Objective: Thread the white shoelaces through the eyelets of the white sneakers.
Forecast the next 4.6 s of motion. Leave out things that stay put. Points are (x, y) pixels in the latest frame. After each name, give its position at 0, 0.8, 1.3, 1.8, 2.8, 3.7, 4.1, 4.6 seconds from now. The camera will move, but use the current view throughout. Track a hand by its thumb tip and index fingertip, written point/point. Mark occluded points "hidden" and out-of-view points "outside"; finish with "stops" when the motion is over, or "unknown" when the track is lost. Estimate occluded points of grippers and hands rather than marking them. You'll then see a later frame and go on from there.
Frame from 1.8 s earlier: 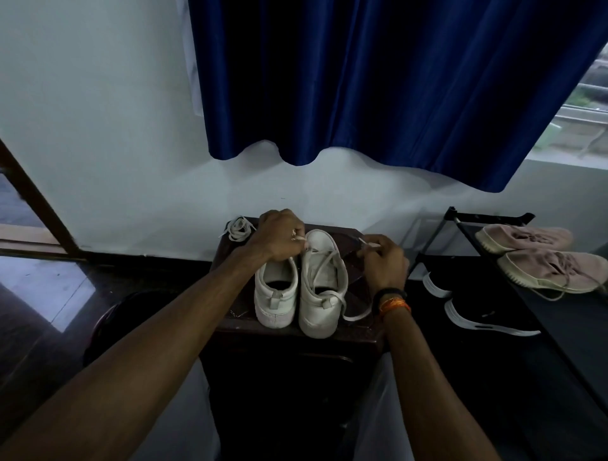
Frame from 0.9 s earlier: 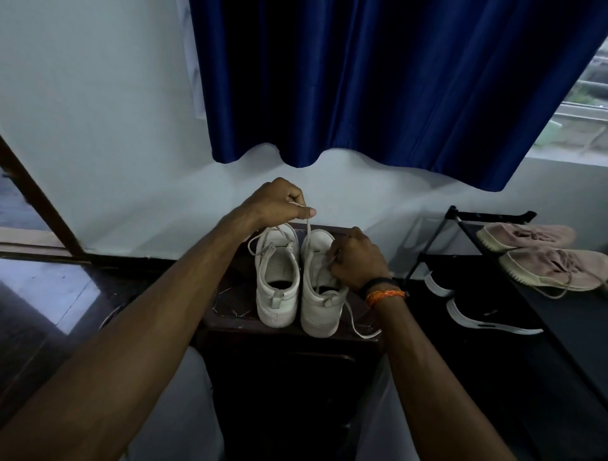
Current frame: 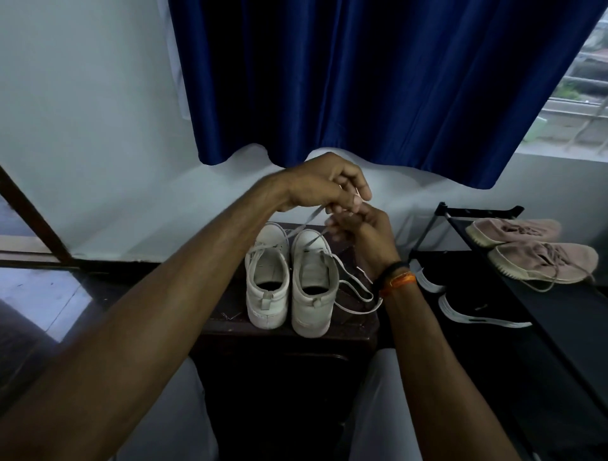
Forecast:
white shoelace: (333, 257) (341, 259) (336, 241) (325, 247) (324, 218) (318, 250) (325, 253) (294, 254)
left hand: (354, 205)/(361, 200) (308, 225)/(307, 231) (308, 258)/(295, 250) (321, 257)/(298, 252) (344, 181)/(350, 194) (300, 183)/(288, 179) (320, 211)/(331, 213) (321, 199)/(324, 198)
right hand: (338, 216)/(332, 211) (373, 243)/(370, 244) (318, 248)/(325, 245) (327, 249)/(332, 259) (325, 225)/(319, 238) (330, 258)/(347, 255) (335, 259)/(335, 250) (316, 266)/(297, 252)

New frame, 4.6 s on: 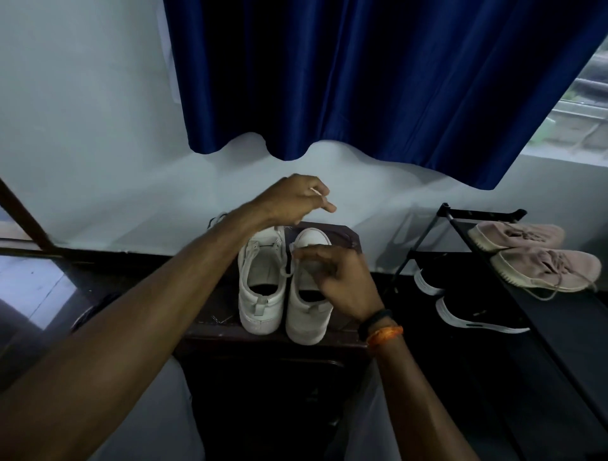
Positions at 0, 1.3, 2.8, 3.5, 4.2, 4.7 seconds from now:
white shoelace: (292, 257) (333, 258) (352, 265) (348, 284) (349, 269) (363, 276)
white sneaker: (310, 286) (320, 294) (317, 292) (312, 278) stops
left hand: (323, 198)/(326, 196) (327, 262)/(330, 261) (304, 260)/(315, 239) (341, 312)/(330, 284) stops
right hand: (315, 271)/(295, 255) (340, 266)/(334, 263) (419, 263)/(421, 262) (359, 266)/(344, 266) (340, 272)/(332, 260) (390, 288)/(382, 288)

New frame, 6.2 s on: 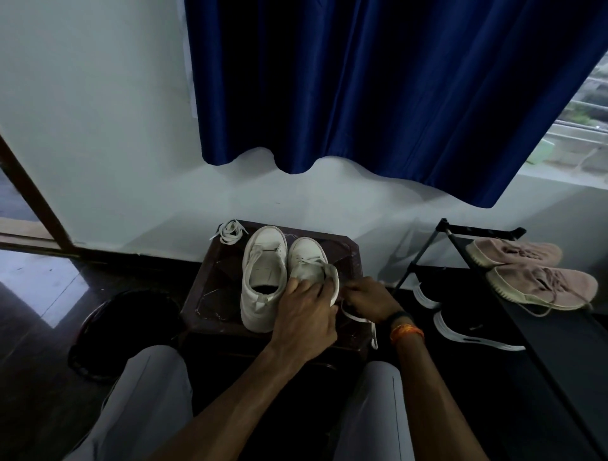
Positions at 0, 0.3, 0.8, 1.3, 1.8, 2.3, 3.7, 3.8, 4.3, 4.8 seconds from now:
white shoelace: (353, 316) (349, 306) (339, 285) (341, 257) (329, 244) (315, 232) (351, 251) (352, 256) (302, 255) (301, 263)
white sneaker: (312, 278) (312, 277) (310, 277) (311, 277) (308, 273) (311, 292) (312, 299) (312, 298) (312, 294) (305, 294)
left hand: (334, 310)/(328, 283) (334, 310)/(328, 283) (334, 310)/(327, 283) (335, 310)/(327, 284) (337, 290)/(331, 288) (285, 174)/(305, 180) (340, 272)/(340, 271) (338, 281)/(343, 273) (302, 268)/(289, 269) (291, 270)/(286, 269)
right hand: (341, 293)/(340, 309) (345, 280)/(342, 287) (340, 288)/(332, 276) (366, 249)/(373, 236) (343, 179)/(338, 171) (321, 234)/(324, 226) (442, 161)/(435, 159) (411, 161)/(407, 160) (308, 256)/(304, 255) (307, 268)/(304, 266)

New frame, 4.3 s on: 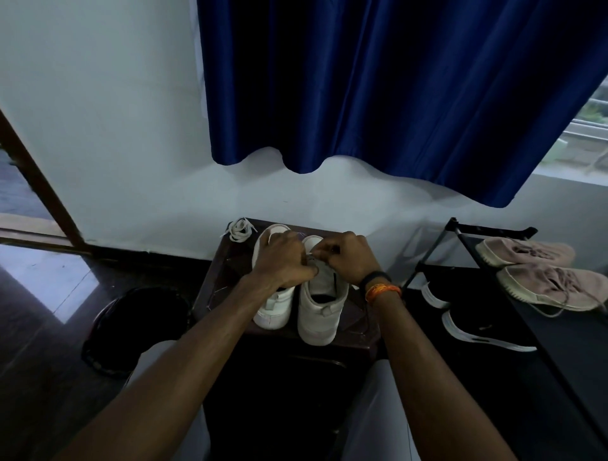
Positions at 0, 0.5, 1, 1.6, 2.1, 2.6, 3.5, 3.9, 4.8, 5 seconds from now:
white shoelace: (312, 254) (310, 261) (308, 262) (306, 261) (306, 257) (311, 260) (279, 247) (298, 254) (273, 242) (292, 256)
left hand: (312, 266)/(299, 267) (301, 269)/(296, 267) (297, 270)/(295, 264) (302, 269)/(300, 263) (290, 261)/(300, 263) (289, 252)/(288, 256) (156, 159)/(165, 150) (295, 261)/(292, 267) (219, 199)/(221, 202) (270, 215)/(261, 213)
right hand: (318, 254)/(314, 254) (317, 266)/(314, 264) (313, 266)/(310, 263) (314, 269)/(313, 271) (320, 270)/(317, 262) (320, 270)/(315, 256) (328, 277)/(334, 261) (324, 267)/(321, 270) (300, 278)/(307, 292) (305, 277)/(308, 290)

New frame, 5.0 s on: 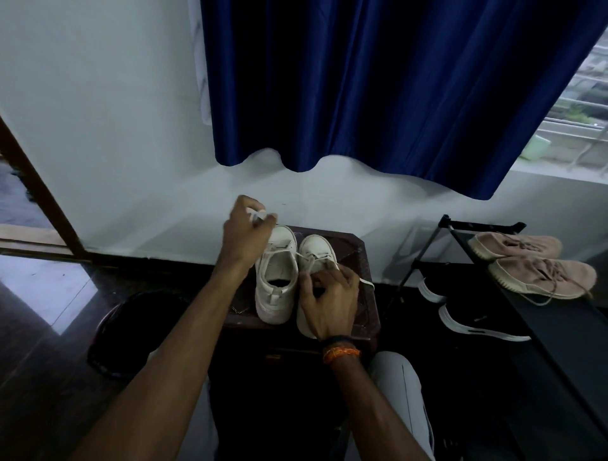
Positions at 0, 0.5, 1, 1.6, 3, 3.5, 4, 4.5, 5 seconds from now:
white shoelace: (295, 253) (306, 256) (307, 257) (322, 258) (334, 252) (321, 257) (328, 244) (333, 255) (330, 253)
left hand: (273, 214)/(264, 213) (296, 253)/(289, 247) (282, 233)/(273, 230) (291, 236)/(281, 226) (323, 251)/(329, 250) (300, 245)/(310, 243) (297, 222)/(306, 225) (323, 244)/(324, 235) (324, 240)/(336, 228)
right hand: (307, 272)/(310, 285) (329, 261)/(335, 262) (341, 265)/(337, 269) (345, 266)/(343, 269) (330, 270)/(335, 264) (334, 273)/(330, 262) (363, 268)/(360, 282) (376, 256)/(372, 251) (350, 249)/(342, 246)

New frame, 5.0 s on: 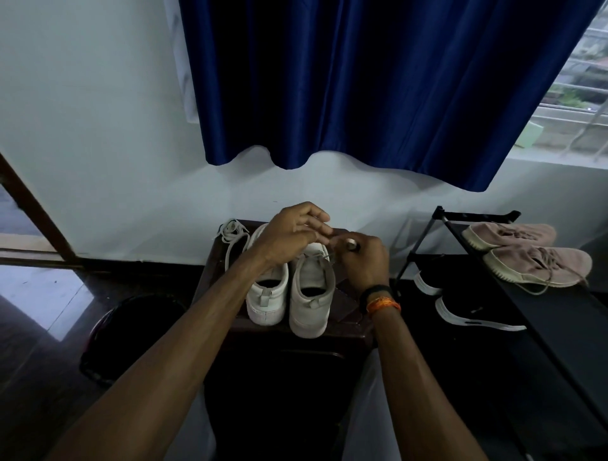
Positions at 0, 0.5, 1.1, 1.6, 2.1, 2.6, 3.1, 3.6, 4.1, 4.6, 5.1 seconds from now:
white shoelace: (320, 251) (310, 254) (303, 243) (309, 230) (327, 204) (319, 243) (318, 249) (315, 241) (320, 251) (321, 249) (326, 256)
left hand: (312, 237)/(325, 224) (292, 253)/(296, 250) (302, 203)/(309, 201) (333, 210)/(353, 197) (316, 196)/(314, 177) (280, 217)/(274, 203) (335, 228)/(328, 241) (314, 218)/(306, 227) (317, 249)/(307, 247) (318, 251)/(312, 235) (323, 257)/(314, 236)
right hand: (340, 246)/(332, 243) (321, 256)/(327, 252) (336, 260)/(334, 268) (320, 225)/(313, 222) (346, 223)/(326, 232) (341, 231)/(334, 244) (328, 236)/(325, 236) (320, 255)/(325, 259) (340, 262)/(335, 268) stops

